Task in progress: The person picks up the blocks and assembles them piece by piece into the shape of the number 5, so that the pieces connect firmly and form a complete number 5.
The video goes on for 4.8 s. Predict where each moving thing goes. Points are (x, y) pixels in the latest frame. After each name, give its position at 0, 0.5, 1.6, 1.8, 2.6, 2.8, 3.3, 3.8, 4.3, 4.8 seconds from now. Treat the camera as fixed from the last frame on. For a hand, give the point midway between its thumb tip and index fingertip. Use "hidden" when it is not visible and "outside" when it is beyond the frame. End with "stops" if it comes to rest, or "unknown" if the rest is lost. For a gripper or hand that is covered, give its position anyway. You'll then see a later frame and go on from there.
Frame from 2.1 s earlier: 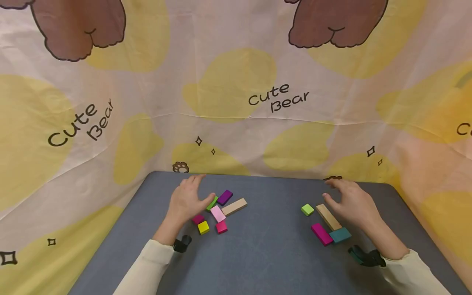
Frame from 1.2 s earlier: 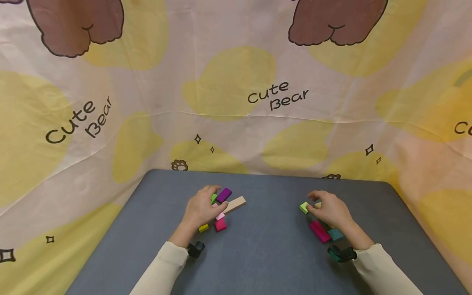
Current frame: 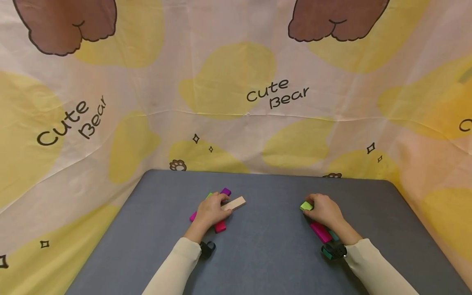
long plain wooden block: (233, 204) (234, 204) (241, 202) (246, 200) (263, 198) stops
small lime green square block: (306, 206) (291, 198) (280, 197) stops
left hand: (228, 206) (227, 207) (234, 204) (240, 202) (258, 198) (259, 198) (259, 198) (255, 193) (241, 190) (231, 192)
right hand: (302, 207) (287, 200) (276, 198) stops

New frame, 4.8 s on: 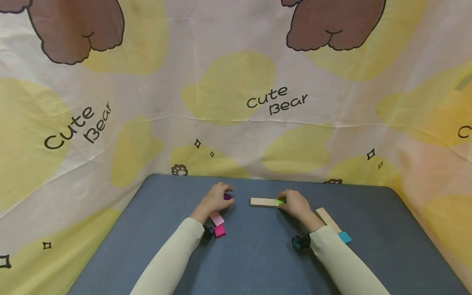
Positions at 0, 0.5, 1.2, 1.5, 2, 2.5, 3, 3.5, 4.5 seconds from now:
purple rectangular block: (226, 197) (226, 196) (230, 192) (236, 195) (241, 199) (241, 201) (241, 203) (244, 202) (246, 203)
left hand: (231, 196) (227, 198) (231, 194) (237, 196) (242, 201) (243, 203) (240, 205) (243, 204) (245, 203)

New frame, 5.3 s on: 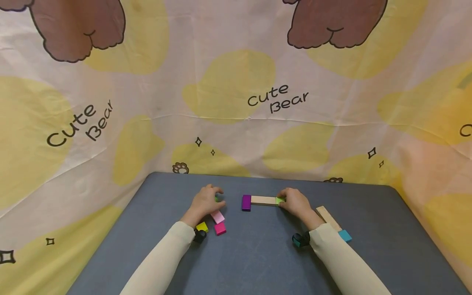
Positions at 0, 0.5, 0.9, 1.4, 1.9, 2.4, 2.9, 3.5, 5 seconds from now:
green rectangular block: (217, 199) (214, 199) (214, 198) (213, 198) (214, 193) (229, 200) (240, 210) (245, 215) (244, 219)
left hand: (221, 199) (217, 201) (216, 201) (214, 200) (216, 193) (231, 201) (242, 210) (245, 214) (240, 219)

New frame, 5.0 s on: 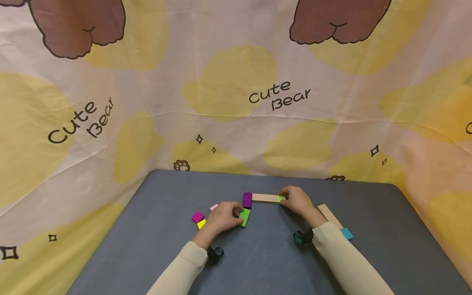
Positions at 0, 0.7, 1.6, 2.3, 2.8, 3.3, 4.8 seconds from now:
long plain wooden block: (330, 216) (330, 216) (330, 216) (330, 216) (330, 216) (327, 215) (322, 208)
right hand: (277, 199) (277, 200) (277, 199) (297, 194) (320, 208) (321, 214) (317, 208)

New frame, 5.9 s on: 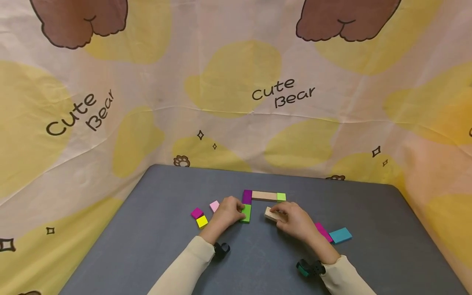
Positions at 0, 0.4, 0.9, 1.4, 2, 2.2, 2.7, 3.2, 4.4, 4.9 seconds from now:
long plain wooden block: (277, 217) (267, 222) stops
right hand: (271, 218) (263, 222) (259, 225) (258, 224) (256, 224) (255, 223) (270, 222) (290, 226) (314, 236) (315, 235)

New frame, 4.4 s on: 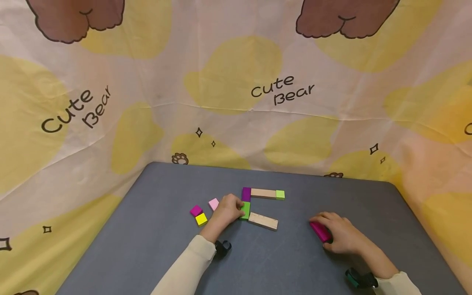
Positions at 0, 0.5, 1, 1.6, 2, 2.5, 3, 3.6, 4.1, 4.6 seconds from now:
magenta rectangular block: (320, 231) (320, 230) (315, 230) (302, 228) (291, 231) (283, 232) stops
right hand: (313, 233) (314, 232) (308, 230) (294, 229) (283, 234) (276, 235) (274, 236) (272, 235) (271, 232) (280, 225)

